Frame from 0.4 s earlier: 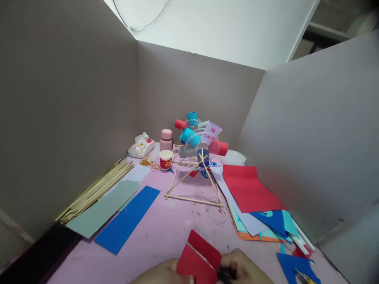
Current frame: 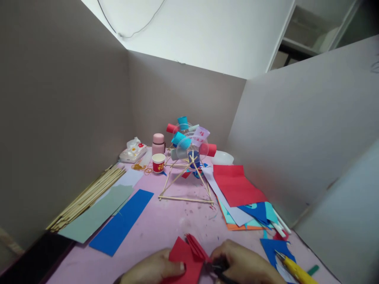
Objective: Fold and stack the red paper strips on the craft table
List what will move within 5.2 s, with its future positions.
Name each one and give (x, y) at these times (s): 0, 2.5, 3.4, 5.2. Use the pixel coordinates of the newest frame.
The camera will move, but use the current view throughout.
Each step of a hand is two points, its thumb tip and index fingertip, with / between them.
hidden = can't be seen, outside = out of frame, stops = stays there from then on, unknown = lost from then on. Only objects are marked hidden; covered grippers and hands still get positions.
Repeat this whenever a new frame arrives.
black-handled scissors: (212, 267) (225, 265) stops
stack of red paper strips: (184, 264) (142, 229) stops
small red paper offcut: (197, 248) (179, 258) (240, 229) (291, 233)
left hand: (190, 269)/(195, 269) (180, 267)/(177, 266) (170, 221)/(170, 223) unknown
right hand: outside/(215, 283) (181, 261)/(179, 275) (246, 219)/(246, 225) (311, 233)/(302, 229)

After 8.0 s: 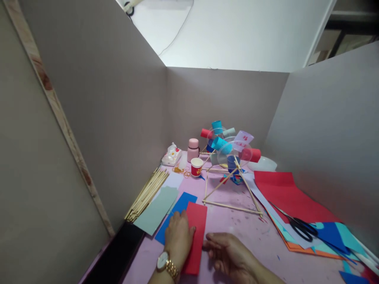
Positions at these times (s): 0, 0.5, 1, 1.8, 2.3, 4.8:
stack of red paper strips: (195, 237) (215, 237) (231, 242) (238, 239) (243, 242) outside
blue paper strip: (176, 211) (176, 211) (182, 219) (219, 243) (217, 248) (258, 253)
left hand: (192, 225)/(187, 216) (207, 215)/(208, 226) (183, 214)/(176, 211) (209, 225)/(205, 206) (168, 207)/(167, 192) unknown
right hand: (206, 233)/(206, 240) (223, 244)/(213, 237) (238, 256)/(227, 251) (240, 247)/(234, 233) (243, 246)/(236, 226) outside/(290, 252)

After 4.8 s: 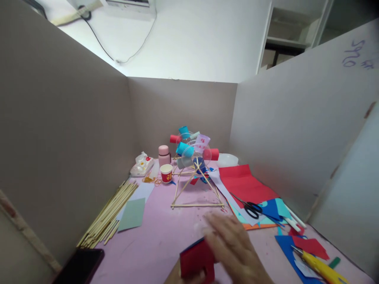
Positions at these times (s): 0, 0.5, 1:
stack of red paper strips: (198, 260) (203, 260) (211, 257)
right hand: (206, 276)/(208, 237) (215, 241)/(205, 244) (224, 242)/(216, 231)

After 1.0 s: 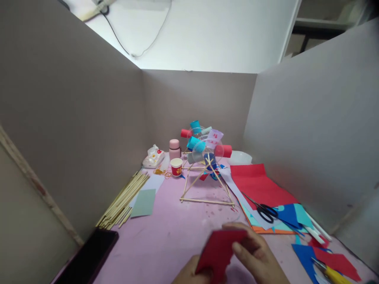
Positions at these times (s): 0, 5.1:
stack of red paper strips: (218, 254) (212, 237)
left hand: (217, 270)/(221, 266) (198, 239)/(207, 232)
right hand: (234, 241)/(225, 229) (215, 240)/(211, 229)

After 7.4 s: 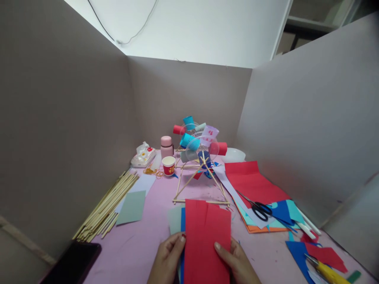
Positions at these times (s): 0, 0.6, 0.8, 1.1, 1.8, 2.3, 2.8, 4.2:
stack of red paper strips: (207, 243) (214, 242) (213, 241) (211, 240) (202, 240) (200, 244) (202, 247) (203, 250)
blue paper strip: (183, 225) (169, 249) (158, 253) (162, 245) (163, 228) stops
gray-green paper strip: (174, 222) (156, 228) (152, 227) (155, 216) (149, 237) stops
right hand: (218, 242)/(210, 228) (222, 239)/(214, 224) (221, 240)/(214, 224) (220, 241)/(212, 223) (213, 249)/(207, 233) (213, 246)/(206, 237) (212, 247)/(204, 239) (212, 248)/(203, 241)

